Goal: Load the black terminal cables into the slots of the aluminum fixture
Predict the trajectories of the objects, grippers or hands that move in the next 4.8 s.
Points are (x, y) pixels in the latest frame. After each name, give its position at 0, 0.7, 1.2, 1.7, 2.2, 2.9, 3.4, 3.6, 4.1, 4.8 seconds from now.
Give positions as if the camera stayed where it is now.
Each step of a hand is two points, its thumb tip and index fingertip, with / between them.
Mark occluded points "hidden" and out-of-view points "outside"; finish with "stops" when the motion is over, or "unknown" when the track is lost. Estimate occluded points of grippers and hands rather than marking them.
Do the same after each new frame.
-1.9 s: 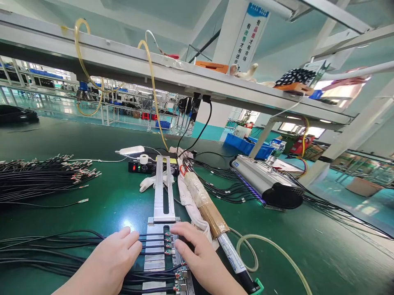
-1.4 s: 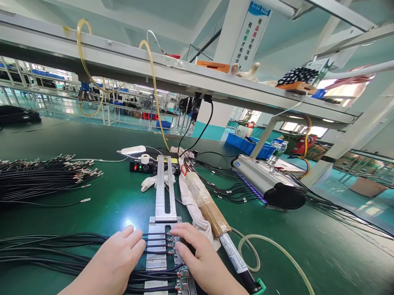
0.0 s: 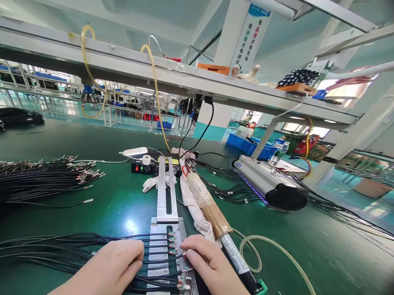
black terminal cable: (157, 277) (157, 277) (157, 277) (157, 277) (157, 277) (157, 277) (157, 277) (156, 277) (157, 267) (159, 269)
left hand: (138, 258)/(135, 271) (131, 259)/(134, 257) (110, 251)/(128, 260) (112, 251)/(133, 250) (117, 247)/(133, 256) (128, 273)/(150, 259) (137, 272)/(148, 268) (132, 273)/(143, 278) (122, 261)/(130, 270) (133, 263)/(138, 270)
right hand: (186, 248)/(176, 248) (188, 261)/(175, 260) (187, 261)/(174, 259) (179, 268)/(169, 265) (179, 262)/(175, 269) (163, 279)/(164, 261) (170, 270)/(164, 255) (179, 254)/(170, 241) (182, 256)/(173, 245) (187, 262)/(170, 257)

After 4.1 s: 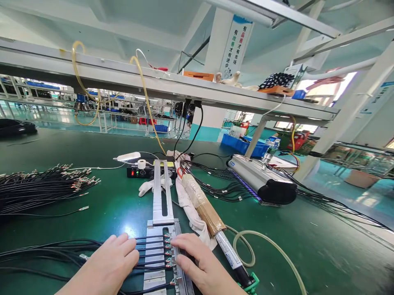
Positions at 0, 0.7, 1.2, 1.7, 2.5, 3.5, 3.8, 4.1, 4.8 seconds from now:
black terminal cable: (155, 288) (155, 288) (155, 288) (155, 288) (151, 278) stops
black terminal cable: hidden hidden hidden hidden hidden outside outside outside (154, 285)
left hand: (120, 265)/(128, 274) (130, 265)/(135, 272) (135, 272)/(145, 268) (137, 280)/(152, 270) (126, 271)/(130, 286) (134, 271)/(137, 286) (143, 275)/(145, 284) (145, 286)/(146, 279) (132, 276)/(136, 283)
right hand: (177, 255)/(169, 245) (182, 260)/(166, 257) (167, 271)/(162, 266) (168, 272)/(160, 266) (186, 262)/(167, 256) (182, 273)/(164, 269) (168, 286)/(161, 279) (170, 286)/(160, 285) (182, 273)/(166, 266)

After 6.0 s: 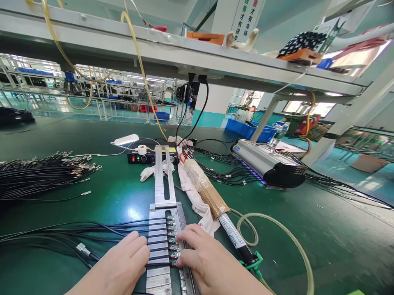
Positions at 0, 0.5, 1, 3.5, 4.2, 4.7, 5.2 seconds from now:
black terminal cable: hidden hidden (157, 294) (156, 281) (159, 278) stops
black terminal cable: hidden hidden hidden outside (157, 289) (160, 287) (162, 286)
left hand: (136, 259)/(143, 273) (142, 266)/(147, 268) (135, 283)/(146, 282) outside (135, 288)/outside (122, 291)/outside (124, 294)/(147, 290)
right hand: (185, 259)/(176, 271) (168, 267)/(165, 263) (185, 256)/(162, 255) (194, 276)/(173, 278) (195, 277)/(174, 271) (195, 286)/(174, 279) (190, 283)/(176, 286)

